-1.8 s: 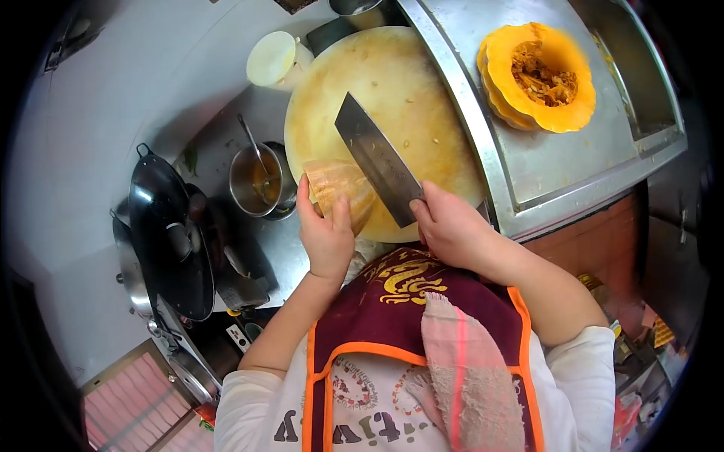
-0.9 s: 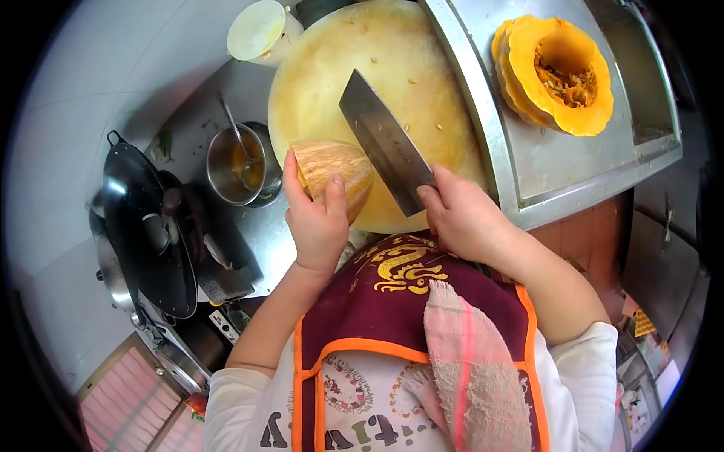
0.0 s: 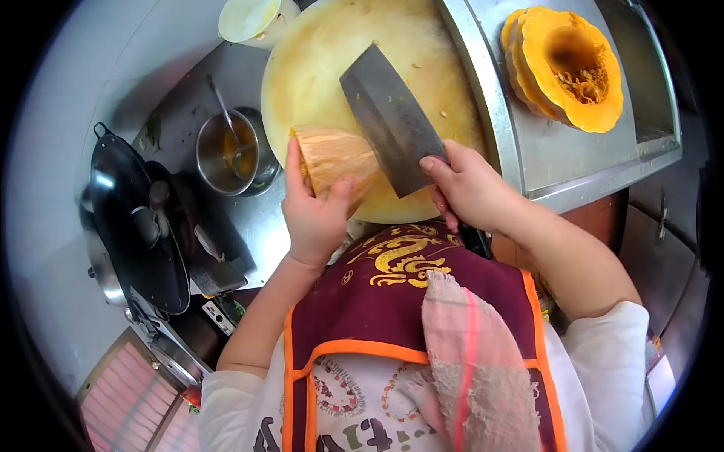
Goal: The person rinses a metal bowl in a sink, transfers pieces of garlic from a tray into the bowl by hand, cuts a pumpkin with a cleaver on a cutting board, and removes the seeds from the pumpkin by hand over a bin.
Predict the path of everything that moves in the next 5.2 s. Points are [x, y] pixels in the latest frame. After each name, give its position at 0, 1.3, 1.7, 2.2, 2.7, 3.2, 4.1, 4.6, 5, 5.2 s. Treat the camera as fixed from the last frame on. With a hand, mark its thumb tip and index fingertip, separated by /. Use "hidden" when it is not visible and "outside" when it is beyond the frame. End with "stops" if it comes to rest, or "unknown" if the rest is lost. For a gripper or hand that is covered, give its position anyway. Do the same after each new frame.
cleaver with black handle: [394, 122] [375, 119] [346, 137] [465, 137] [476, 103] [430, 104] [396, 105] [395, 99] [399, 67] [386, 97]
bowl-shaped pumpkin end piece: [334, 166] [339, 173] [306, 180] [299, 123] [303, 67] [307, 84] [313, 31] [310, 33] outside outside
small round pumpkin slice: hidden hidden [498, 90] [475, 110] [454, 107] [387, 141] stops
left hand: [348, 178]/[296, 139] [337, 165]/[298, 125] [289, 170]/[277, 133] [298, 134]/[274, 82] [322, 126]/[333, 70] [315, 142]/[294, 86] [297, 78]/[265, 20] [289, 76]/[288, 62] [294, 24]/[305, 16] [286, 41]/[297, 32]
right hand: [422, 166]/[431, 178] [398, 178]/[407, 163] [390, 195]/[388, 181] [488, 201]/[490, 168] [487, 157]/[490, 123] [472, 168]/[467, 133] [465, 152]/[443, 118] [459, 138]/[443, 105] [459, 113]/[450, 85] [446, 139]/[433, 110]

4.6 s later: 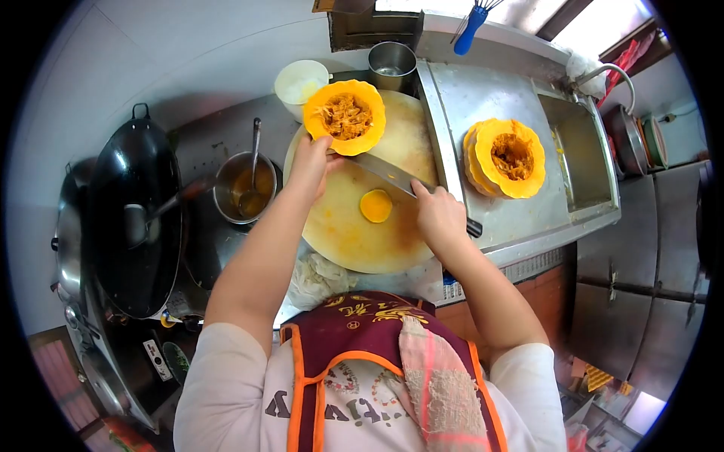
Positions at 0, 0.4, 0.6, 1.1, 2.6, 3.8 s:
cleaver with black handle: [390, 174] [398, 154] [385, 174] [426, 215] [504, 313] [395, 216]
bowl-shaped pumpkin end piece: [345, 116] [358, 92] stops
left hand: [326, 141]/[323, 132] [336, 107]/[342, 103] [329, 117]/[334, 113] [364, 208]/[358, 183] [496, 290]/[502, 269] [388, 263]/[384, 235]
right hand: [428, 204]/[420, 182] [431, 187]/[427, 170] [419, 206]/[412, 186] [429, 247]/[427, 250] [505, 339]/[506, 336] [469, 284]/[461, 252]

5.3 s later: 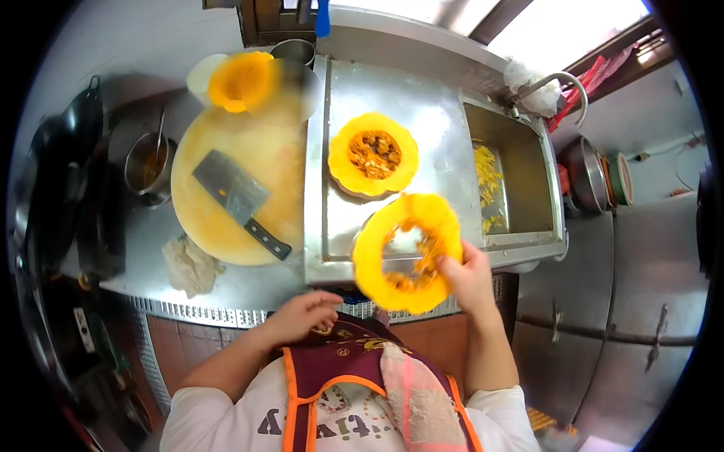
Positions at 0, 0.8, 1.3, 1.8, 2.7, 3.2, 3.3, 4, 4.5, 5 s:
scalloped pumpkin ring: [408, 252] [367, 296] [358, 282] [363, 267] [370, 274] [370, 275] [370, 277] [370, 277] [365, 272] [362, 275]
left hand: [325, 310]/[336, 302] [354, 293]/[346, 284] [348, 283]/[340, 272] [348, 271]/[347, 260] [355, 273]/[356, 266] [348, 274]/[353, 268] [349, 275]/[353, 268] [362, 280]/[356, 269] [352, 277]/[348, 267] [349, 279]/[345, 268]
right hand: [440, 256]/[435, 244] [395, 292]/[393, 287] [431, 354]/[432, 348] [388, 255]/[380, 250] [378, 271]/[366, 266] [357, 285]/[360, 271] [356, 287]/[359, 272] [357, 275]/[360, 272] [356, 272]/[356, 272] [367, 280]/[357, 264]

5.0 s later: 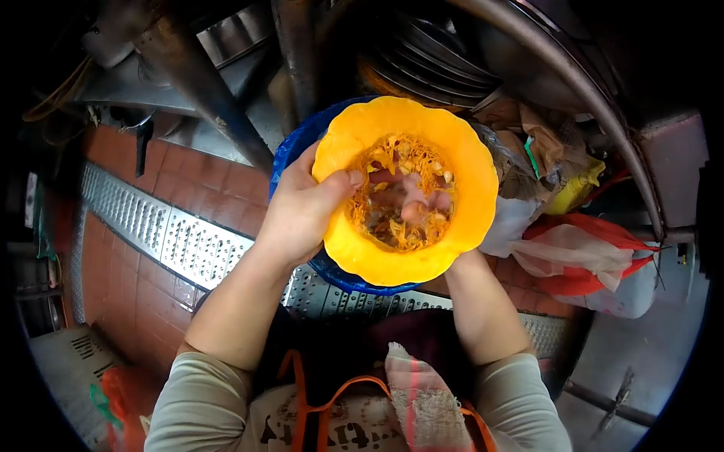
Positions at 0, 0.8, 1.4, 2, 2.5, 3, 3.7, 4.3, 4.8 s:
scalloped pumpkin ring: [405, 190] [427, 211] [427, 210] [387, 173] [379, 167] [375, 169] [402, 194] [422, 218] [428, 248]
left hand: [359, 175]/[359, 145] [387, 201]/[378, 162] [388, 205]/[377, 167] [341, 166]/[344, 146] [332, 157]/[334, 133] [336, 160]/[334, 137] [359, 181]/[364, 146] [384, 196]/[381, 170] [402, 218]/[392, 189]
right hand: [426, 194]/[401, 143] [443, 171]/[418, 152] [418, 164]/[403, 178] [401, 204]/[398, 192] [540, 144]/[533, 120] [560, 115]/[559, 99] [475, 191]/[436, 168] [451, 204]/[425, 161] [359, 269]/[369, 201]

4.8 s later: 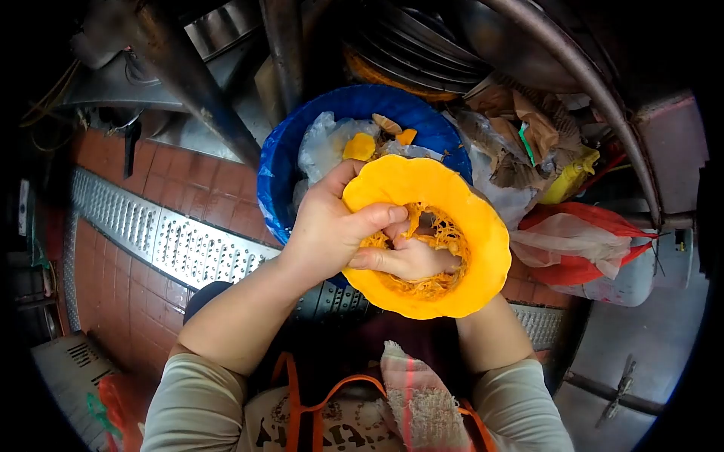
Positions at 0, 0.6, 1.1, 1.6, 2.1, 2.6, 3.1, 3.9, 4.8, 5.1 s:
scalloped pumpkin ring: [425, 236] [418, 216] [421, 217] [420, 215] [411, 201] [425, 211] [428, 208] [428, 208] [406, 185] [416, 203]
left hand: [397, 204]/[385, 176] [376, 175]/[378, 161] [372, 171]/[378, 165] [372, 168]/[380, 170] [354, 154]/[371, 162] [387, 190]/[381, 165] [404, 211]/[385, 165] [400, 211]/[386, 172] [362, 183]/[359, 149] [378, 196]/[367, 159]
right hand: [353, 262]/[361, 188] [387, 227]/[390, 184] [369, 220]/[377, 169] [390, 202]/[389, 158] [383, 213]/[396, 161] [393, 175]/[392, 159] [395, 179]/[383, 162] [398, 177]/[390, 172] [406, 198]/[408, 188] [441, 175]/[426, 184]

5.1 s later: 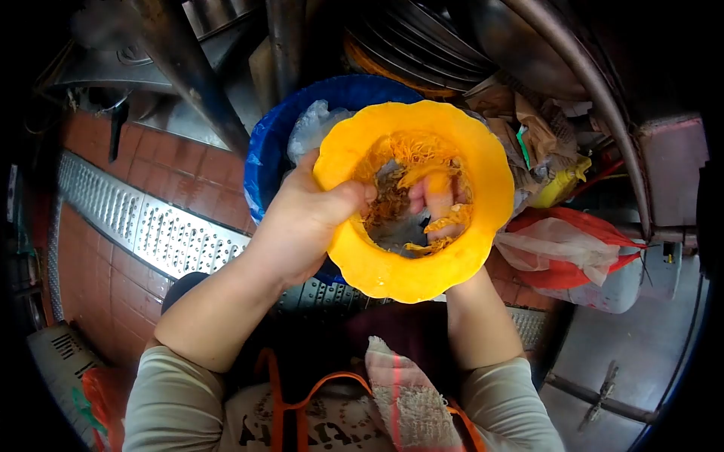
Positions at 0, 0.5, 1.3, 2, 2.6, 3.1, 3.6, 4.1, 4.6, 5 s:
scalloped pumpkin ring: [413, 200] [422, 208] [414, 190] [426, 213] [419, 206] [419, 204] [424, 215] stops
left hand: [376, 191]/[364, 152] [388, 204]/[378, 164] [365, 180]/[365, 156] [385, 207]/[376, 163] [382, 200]/[376, 164] [381, 200]/[374, 164] [385, 207]/[376, 165] [383, 212]/[380, 167] [379, 202]/[378, 168] [384, 203]/[376, 161]
right hand: [440, 173]/[423, 181] [422, 169]/[409, 188] [388, 183]/[397, 171] [407, 168]/[398, 190] [402, 178]/[392, 192] [405, 187]/[398, 194] [398, 175]/[391, 171] [403, 179]/[392, 192] [407, 181]/[396, 170] [432, 161]/[411, 160]

